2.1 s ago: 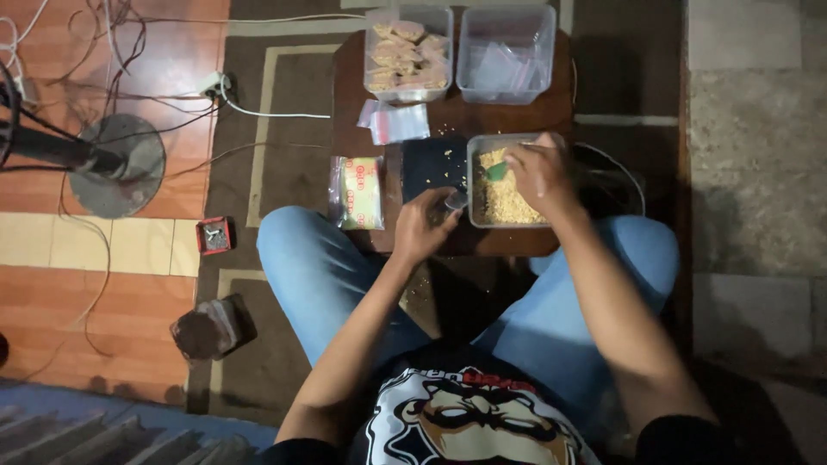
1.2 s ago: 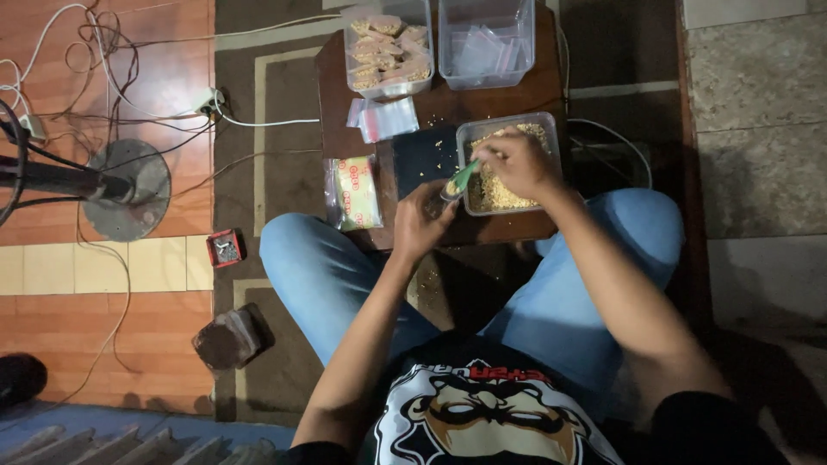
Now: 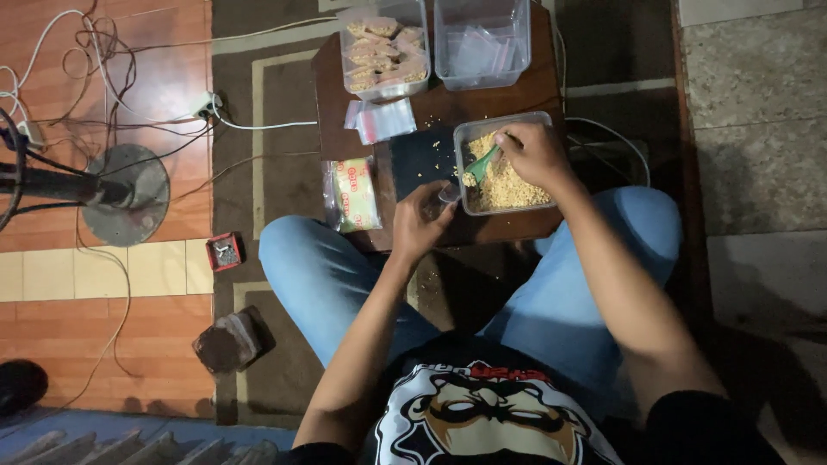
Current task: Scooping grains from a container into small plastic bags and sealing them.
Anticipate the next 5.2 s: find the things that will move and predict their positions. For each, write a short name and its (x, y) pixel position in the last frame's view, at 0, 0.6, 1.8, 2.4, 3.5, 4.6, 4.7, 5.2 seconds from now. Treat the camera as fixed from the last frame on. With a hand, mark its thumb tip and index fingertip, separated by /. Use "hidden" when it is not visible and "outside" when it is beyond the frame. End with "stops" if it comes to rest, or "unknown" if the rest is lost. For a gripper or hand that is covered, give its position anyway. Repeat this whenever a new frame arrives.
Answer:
green plastic spoon: (483, 161) (483, 159) (458, 188) (481, 185) (487, 170) (462, 177) (478, 160) (479, 184)
right hand: (500, 143)/(495, 147) (497, 138)/(498, 142) (467, 168)/(459, 175) (480, 166)/(477, 173) (488, 156)/(480, 153) (481, 154)/(471, 158) (496, 136)/(493, 142) (481, 163)/(481, 176)

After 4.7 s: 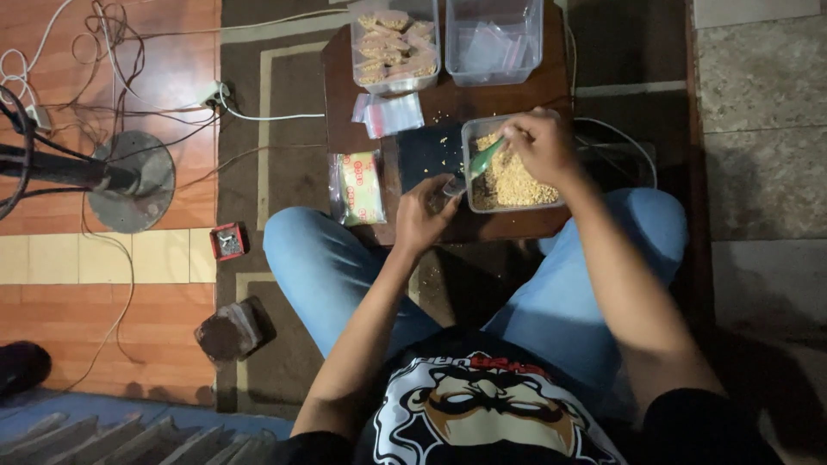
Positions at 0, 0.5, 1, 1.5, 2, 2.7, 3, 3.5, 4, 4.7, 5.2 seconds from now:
green plastic spoon: (486, 155) (486, 179) (465, 175) (494, 166) (491, 172) (487, 153) (480, 185) (490, 158) (464, 175) (490, 155) (498, 176)
right hand: (504, 132)/(501, 137) (488, 159)/(488, 172) (483, 153)/(476, 159) (496, 147)/(498, 151) (501, 149)/(497, 153) (505, 130)/(500, 134) (483, 164)/(486, 174) (504, 135)/(498, 142) (482, 146)/(474, 157) (503, 147)/(502, 145) (505, 158)/(503, 163)

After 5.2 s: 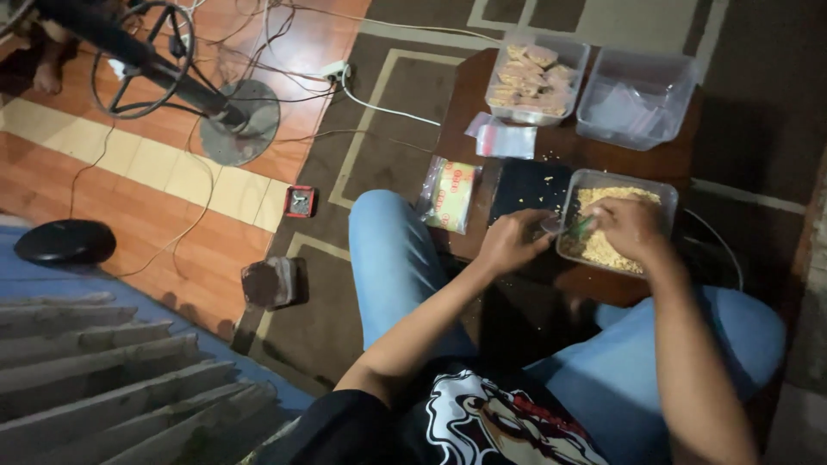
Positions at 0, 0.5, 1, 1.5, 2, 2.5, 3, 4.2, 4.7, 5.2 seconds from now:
green plastic spoon: (583, 227) (589, 213) (583, 211) (568, 216) (549, 213) (553, 213) (557, 225) (571, 203) (554, 230) (565, 212)
small clear plastic bag: (548, 227) (549, 228) (546, 227) (542, 224) (527, 221) (526, 220) (528, 222) stops
left hand: (549, 242)/(548, 217) (551, 240)/(551, 216) (550, 237)/(549, 217) (547, 236)/(548, 213) (537, 234)/(533, 213) (535, 232)/(531, 212) (536, 233)/(534, 215) stops
right hand: (597, 213)/(592, 217) (621, 198)/(613, 202) (617, 197)/(604, 200) (595, 202)/(585, 200) (569, 196)/(560, 198) (580, 200)/(570, 203) (570, 210)/(563, 215) (597, 185)/(588, 192) (565, 217)/(561, 225) (593, 196)/(580, 206)

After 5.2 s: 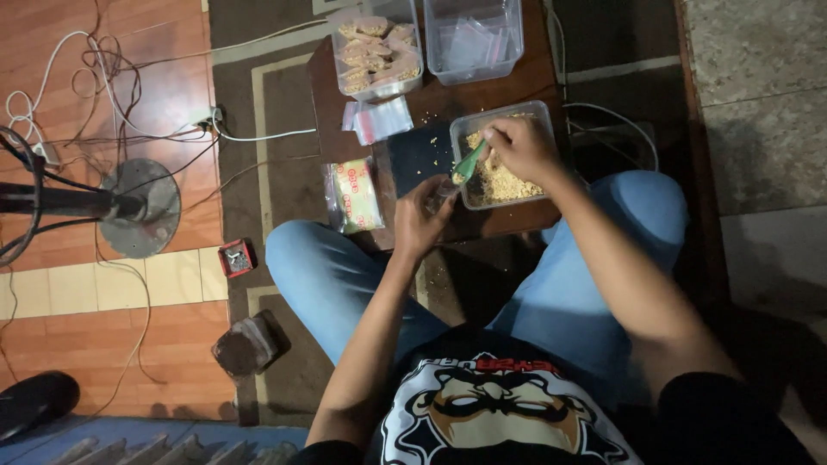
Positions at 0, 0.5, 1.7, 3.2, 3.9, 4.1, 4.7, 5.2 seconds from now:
green plastic spoon: (470, 161) (481, 156) (459, 171) (462, 167) (472, 187) (478, 177) (456, 183) (472, 181)
right hand: (487, 135)/(482, 150) (492, 135)/(494, 140) (471, 146)/(466, 154) (474, 140)/(469, 147) (471, 168)/(472, 178) (482, 155)/(471, 157) (463, 167)/(460, 176) (475, 164)/(477, 170)

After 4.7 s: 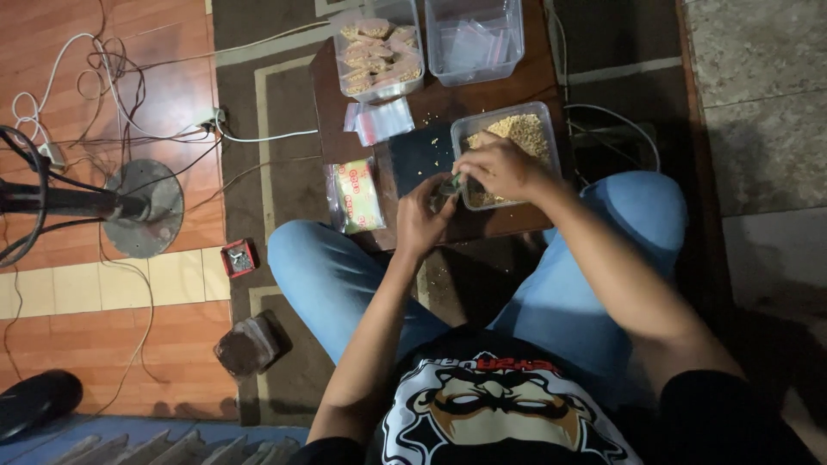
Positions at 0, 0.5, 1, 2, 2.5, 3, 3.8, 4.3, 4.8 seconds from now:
green plastic spoon: (459, 181) (475, 179) (482, 176) (482, 177) (485, 161) (473, 159) (485, 175) (460, 182) (474, 176)
right hand: (466, 165)/(462, 174) (478, 162)/(480, 168) (489, 150)/(493, 168) (486, 156)/(477, 163) (498, 131)/(498, 148) (487, 132)/(483, 142) (492, 149)/(492, 162) (471, 164)/(467, 171) (475, 159)/(478, 164)

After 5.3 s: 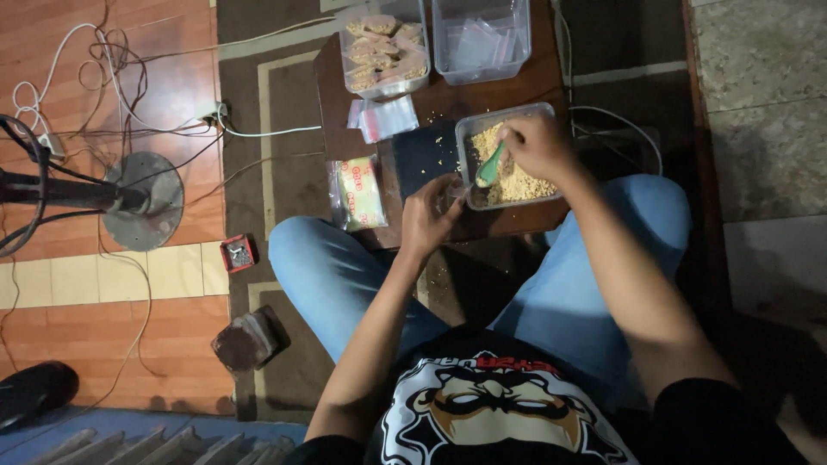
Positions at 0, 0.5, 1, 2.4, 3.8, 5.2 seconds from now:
green plastic spoon: (491, 164) (469, 174) (476, 189) (491, 167) (486, 171) (459, 170)
right hand: (502, 135)/(502, 150) (487, 147)/(477, 153) (476, 167)/(477, 171) (496, 153)/(491, 155) (492, 154)/(492, 161) (478, 160)/(465, 162)

